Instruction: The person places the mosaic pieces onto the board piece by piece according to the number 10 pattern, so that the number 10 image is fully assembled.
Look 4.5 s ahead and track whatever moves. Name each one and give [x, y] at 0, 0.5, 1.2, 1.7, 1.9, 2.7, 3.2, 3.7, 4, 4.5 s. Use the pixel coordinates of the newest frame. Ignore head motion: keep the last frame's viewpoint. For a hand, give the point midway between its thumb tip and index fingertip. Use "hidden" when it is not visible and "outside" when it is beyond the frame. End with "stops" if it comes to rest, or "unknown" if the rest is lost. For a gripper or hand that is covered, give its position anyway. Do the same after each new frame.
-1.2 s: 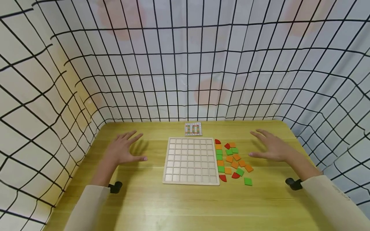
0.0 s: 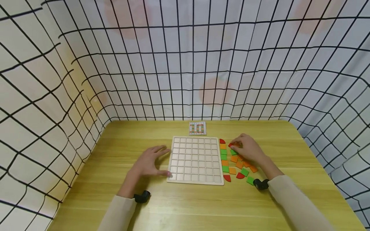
red quarter-circle tile: [231, 145] [230, 144] [229, 143] [227, 141] [223, 140] [209, 145] stops
right hand: [233, 145] [233, 145] [231, 145] [228, 143] [224, 143] [210, 146] [209, 146] [213, 145] [221, 144] [227, 142]

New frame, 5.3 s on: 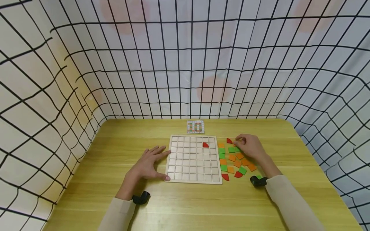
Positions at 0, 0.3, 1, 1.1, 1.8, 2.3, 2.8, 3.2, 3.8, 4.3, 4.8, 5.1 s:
orange square tile: [235, 144] [238, 144] [239, 144] [239, 144] [241, 143] [238, 142] [223, 143] [209, 143] [201, 145] stops
right hand: [236, 141] [240, 142] [243, 143] [243, 143] [244, 144] [241, 143] [225, 143] [212, 144] [203, 144] [202, 144] [206, 143] [215, 141]

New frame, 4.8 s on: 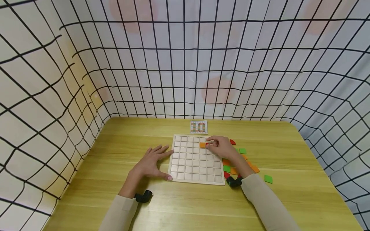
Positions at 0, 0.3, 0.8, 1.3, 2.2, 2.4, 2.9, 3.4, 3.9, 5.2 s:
red quarter-circle tile: [233, 142] [233, 141] [232, 140] [233, 141] [233, 141] [230, 140] [210, 139] [197, 144] stops
right hand: [209, 143] [219, 142] [232, 141] [235, 142] [235, 141] [232, 140] [213, 140] [199, 144] [198, 144] [233, 146]

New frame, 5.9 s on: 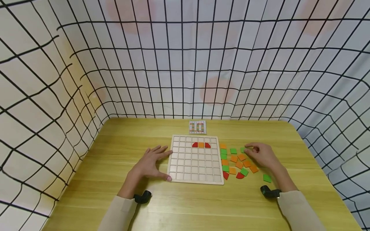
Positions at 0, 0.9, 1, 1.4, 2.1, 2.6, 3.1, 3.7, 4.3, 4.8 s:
green square tile: [243, 150] [243, 149] [242, 148] [229, 145] [210, 149] [208, 151] stops
right hand: [246, 149] [245, 150] [244, 149] [231, 147] [213, 149] [211, 150] [211, 150] [224, 151] [247, 160] [264, 172]

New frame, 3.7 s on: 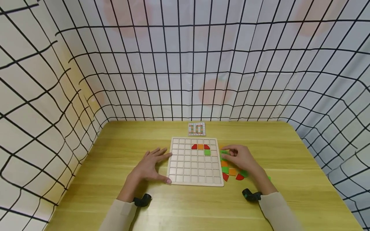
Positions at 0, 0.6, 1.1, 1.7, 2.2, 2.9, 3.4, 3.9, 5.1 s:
green square tile: [266, 179] [266, 179] [266, 179] [268, 178] [266, 175] [241, 158] [216, 151] [199, 151] [194, 152]
right hand: [223, 153] [246, 161] [263, 173] [269, 177] [267, 175] [241, 159] [217, 151] [200, 151] [200, 151]

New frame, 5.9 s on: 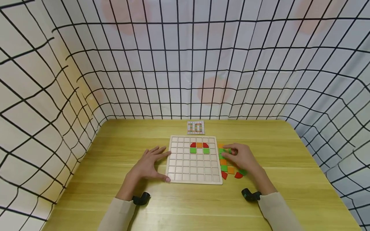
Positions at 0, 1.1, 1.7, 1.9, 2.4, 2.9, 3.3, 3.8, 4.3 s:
orange square tile: hidden [243, 154] [245, 152] [244, 151] [235, 151] [219, 153] [209, 155] stops
right hand: [224, 151] [246, 154] [248, 153] [246, 152] [237, 151] [221, 154] [211, 157] stops

